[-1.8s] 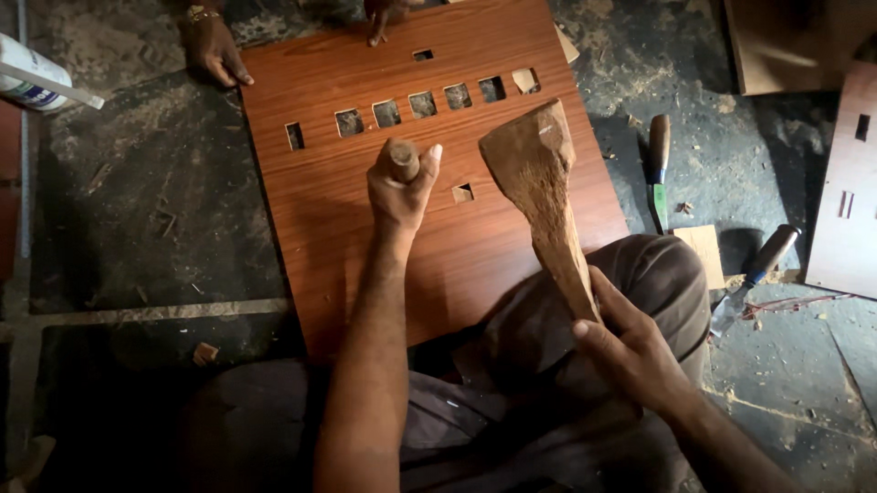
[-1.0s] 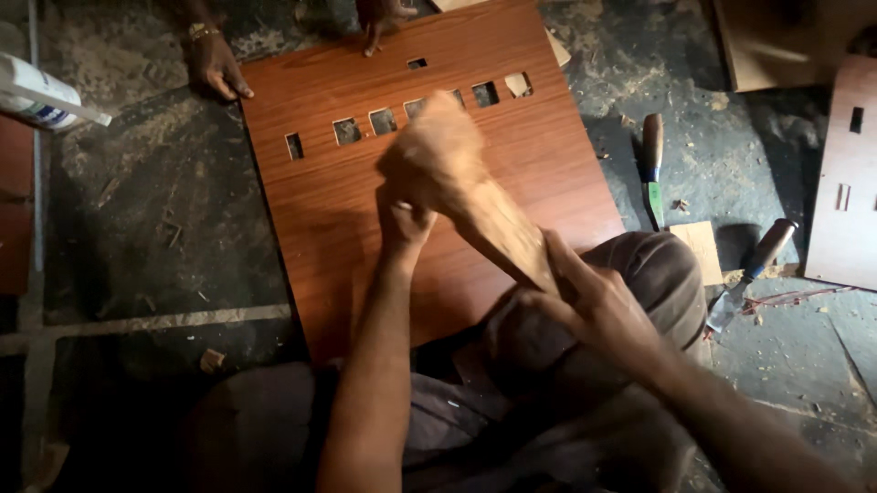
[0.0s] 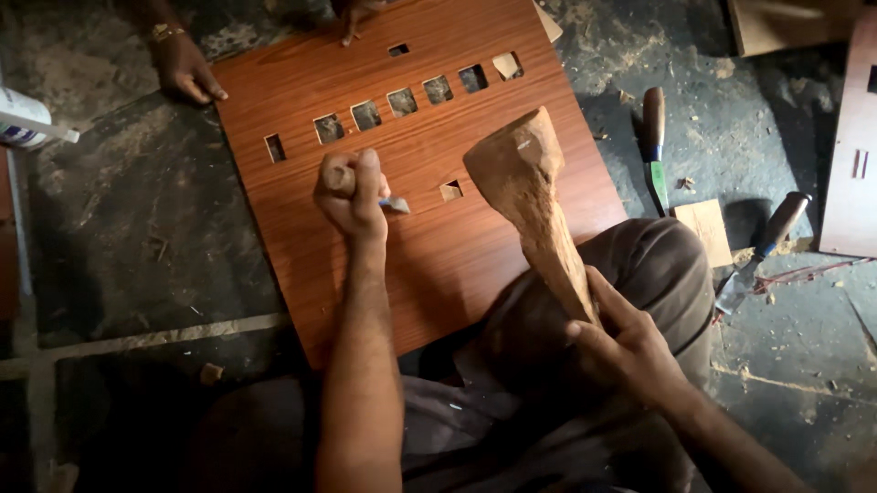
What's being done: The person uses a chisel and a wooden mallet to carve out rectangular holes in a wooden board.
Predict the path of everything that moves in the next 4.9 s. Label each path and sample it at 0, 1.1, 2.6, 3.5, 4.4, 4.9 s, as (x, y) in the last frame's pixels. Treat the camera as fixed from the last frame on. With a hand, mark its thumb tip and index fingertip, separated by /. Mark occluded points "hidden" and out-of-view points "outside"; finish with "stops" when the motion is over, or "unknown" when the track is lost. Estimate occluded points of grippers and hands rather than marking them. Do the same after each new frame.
wooden mallet: (537, 219) (630, 144) (535, 233) (415, 154) (611, 227) (616, 230)
wood-handled chisel with blue collar: (362, 190) (373, 178) (368, 195) hidden (351, 139) (363, 139)
left hand: (369, 153)/(367, 176) (398, 150)/(391, 172) (379, 162)/(374, 184) (413, 131)/(394, 128) (366, 90)/(356, 87) (382, 97)/(371, 139)
right hand: (573, 330)/(587, 271) (620, 284)/(622, 258) (555, 312)/(551, 268) (500, 255)/(516, 186) (635, 323)/(627, 272) (635, 324)/(628, 272)

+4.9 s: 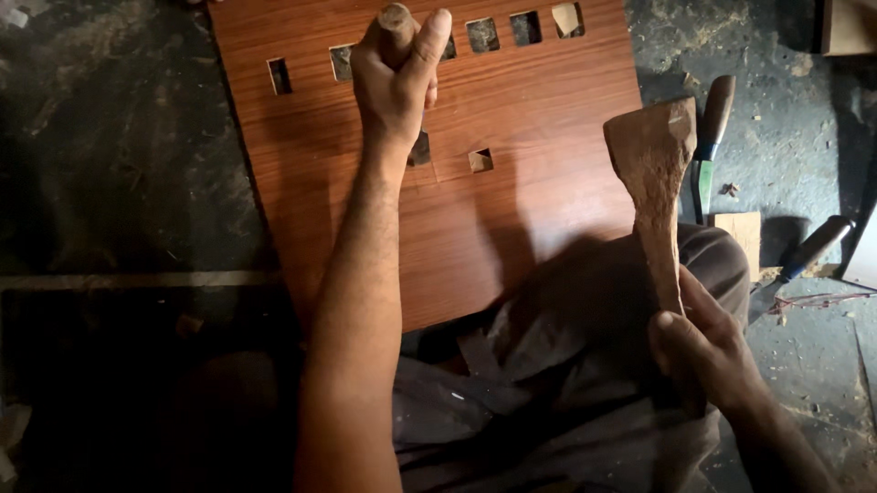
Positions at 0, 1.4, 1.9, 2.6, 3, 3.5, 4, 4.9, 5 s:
wooden mallet: (656, 212) (484, 71) (661, 63) (695, 52) outside (508, 90) (567, 185) (574, 178) (579, 169)
wood-handled chisel with blue collar: (404, 68) (404, 79) (399, 48) (404, 51) (419, 51) (407, 50) (390, 76) (441, 90) (443, 91)
left hand: (436, 18)/(412, 70) (458, 54)/(441, 46) (439, 22)/(423, 56) (444, 30)/(426, 58) (454, 42)/(439, 56) (443, 39)/(430, 44) (413, 24)/(406, 58) (479, 70)/(451, 90) (482, 75)/(453, 95)
right hand: (662, 313)/(659, 258) (558, 176)/(593, 88) (620, 235)/(650, 141) (635, 225)/(651, 139) (717, 157)/(727, 100) (533, 199)/(555, 127) (573, 266)/(568, 214) (583, 272)/(581, 212) (588, 272)/(589, 207)

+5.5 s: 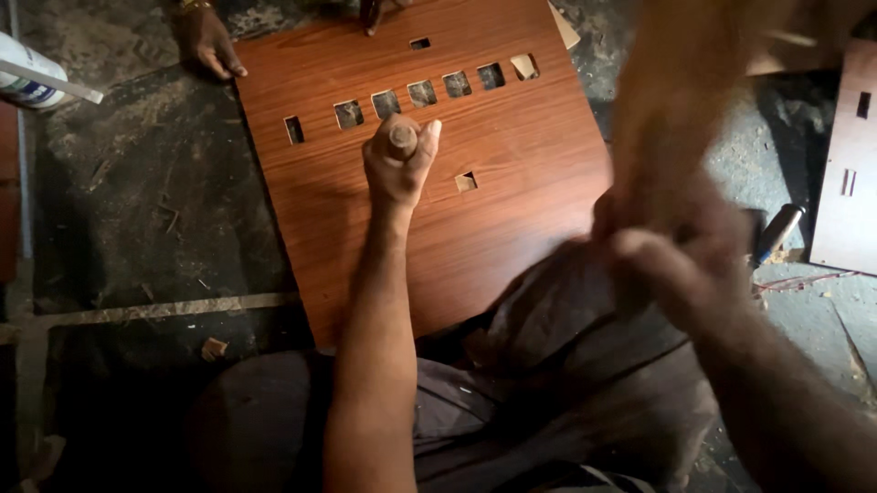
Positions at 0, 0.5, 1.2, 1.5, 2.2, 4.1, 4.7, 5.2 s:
wooden mallet: (671, 110) (436, 122) (518, 126) (578, 78) (549, 94) (555, 69) (517, 99) (440, 126)
wood-handled chisel with blue collar: (401, 144) (400, 145) (397, 145) (397, 150) (397, 157) (413, 126) (407, 129) (407, 138)
right hand: (621, 241)/(626, 198) (499, 196)/(521, 105) (542, 244)/(571, 151) (559, 223)/(589, 124) (495, 207)/(543, 105) (534, 137)/(542, 114) (552, 222)/(585, 137) (495, 219)/(517, 130)

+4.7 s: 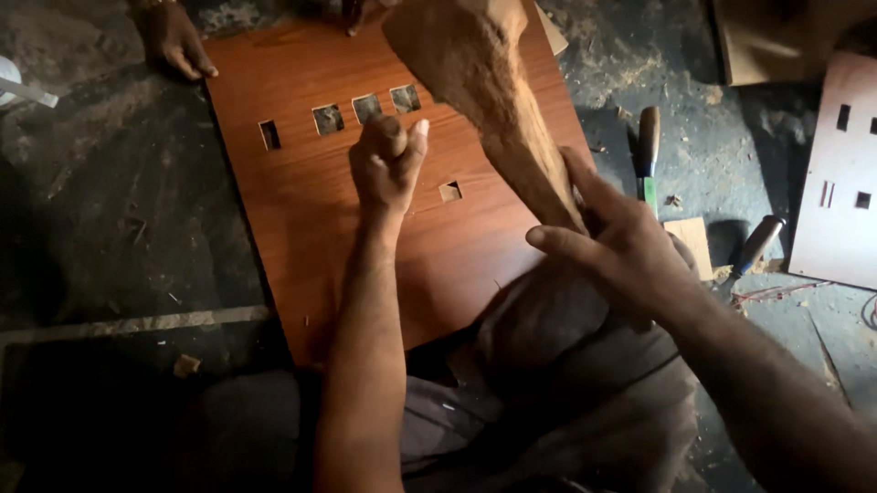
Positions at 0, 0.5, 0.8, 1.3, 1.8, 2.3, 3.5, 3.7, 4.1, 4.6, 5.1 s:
wooden mallet: (504, 116) (426, 142) (489, 139) (511, 147) (694, 129) (536, 186) (516, 200) (510, 201) (505, 196) (653, 118) (413, 140)
wood-handled chisel with blue collar: (392, 141) (392, 149) (392, 154) (393, 156) (417, 190) (382, 166) (365, 169) (370, 182) stops
left hand: (422, 127)/(399, 155) (423, 150)/(410, 148) (414, 133)/(397, 151) (421, 141)/(405, 160) (440, 178)/(422, 188) (408, 143)/(392, 166) (375, 135)/(364, 148) (368, 147)/(369, 155) (382, 147)/(379, 167) (378, 147)/(378, 167) (414, 144)/(400, 149)
right hand: (540, 242)/(572, 154) (482, 237)/(504, 146) (522, 257)/(554, 176) (539, 269)/(569, 191) (550, 260)/(561, 227) (546, 293)/(575, 217) (542, 300)/(566, 229) (539, 305)/(564, 233) (536, 307)/(563, 230) (607, 250)/(614, 198) (497, 235)/(505, 148)

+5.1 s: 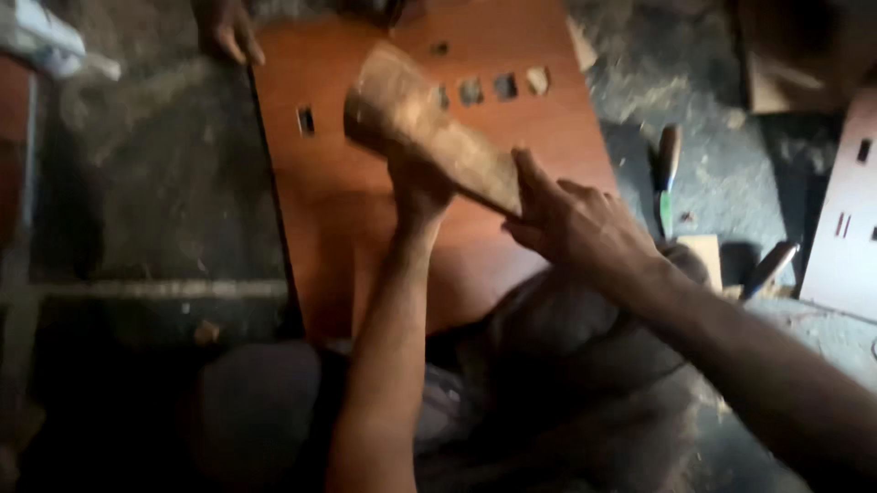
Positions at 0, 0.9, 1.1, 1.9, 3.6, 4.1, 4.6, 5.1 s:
wooden mallet: (445, 144) (519, 172) (543, 166) (458, 166) (436, 167) (547, 186) (547, 197) (522, 180)
wood-handled chisel with blue collar: (401, 181) (406, 176) (413, 176) hidden hidden (397, 147) (420, 162) (427, 167)
left hand: (444, 149)/(431, 153) (425, 153)/(415, 166) (437, 148)/(425, 170) (456, 155)/(438, 173) (439, 162)/(411, 151) (438, 139)/(413, 138) (463, 158)/(434, 162) (463, 158)/(439, 163)
right hand: (519, 237)/(532, 155) (548, 282)/(575, 209) (558, 279)/(587, 208) (515, 242)/(553, 202) (504, 257)/(523, 185) (555, 293)/(579, 228) (555, 301)/(579, 232) (652, 283)/(687, 203)

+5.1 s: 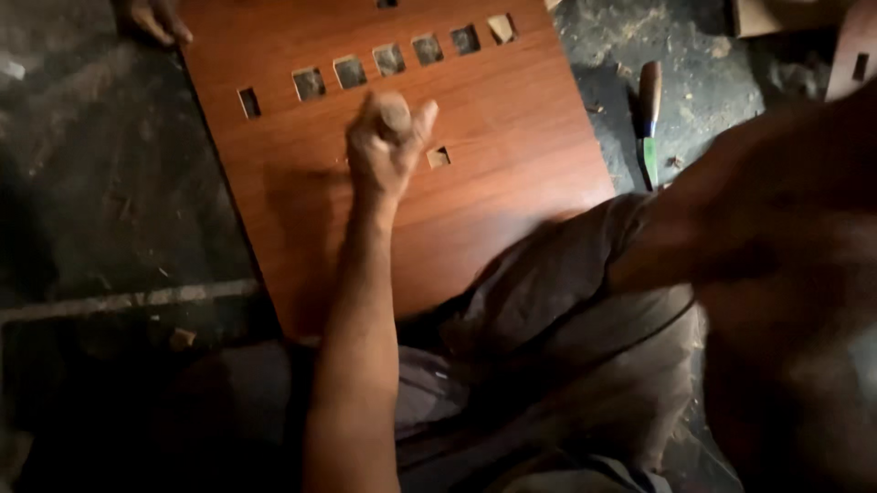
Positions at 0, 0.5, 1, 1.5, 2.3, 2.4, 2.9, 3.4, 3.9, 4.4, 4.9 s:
wooden mallet: (499, 132) (470, 114) (536, 140) (540, 132) (419, 140) (457, 135) (538, 133) (536, 137) (575, 86) (470, 162) (531, 155)
wood-handled chisel with blue collar: (393, 123) (368, 116) (354, 125) (366, 122) (344, 157) (324, 142) (362, 109) (386, 119) (381, 129) (342, 159) (348, 143)
left hand: (433, 109)/(406, 118) (398, 103)/(382, 109) (384, 94)/(368, 118) (395, 97)/(382, 121) (358, 109)/(345, 124) (326, 90)/(319, 104) (394, 83)/(377, 108) (416, 94)/(395, 124) (418, 112)/(400, 132) (351, 108)/(341, 109) (347, 102)/(341, 117)
right hand: (644, 242)/(685, 147) (501, 241)/(539, 159) (542, 264)/(570, 183) (545, 261)/(576, 174) (473, 248)/(498, 159) (490, 254)/(523, 170) (546, 264)/(582, 179) (546, 268)/(577, 178) (553, 258)/(590, 153) (514, 254)/(541, 176) (547, 271)/(579, 195)

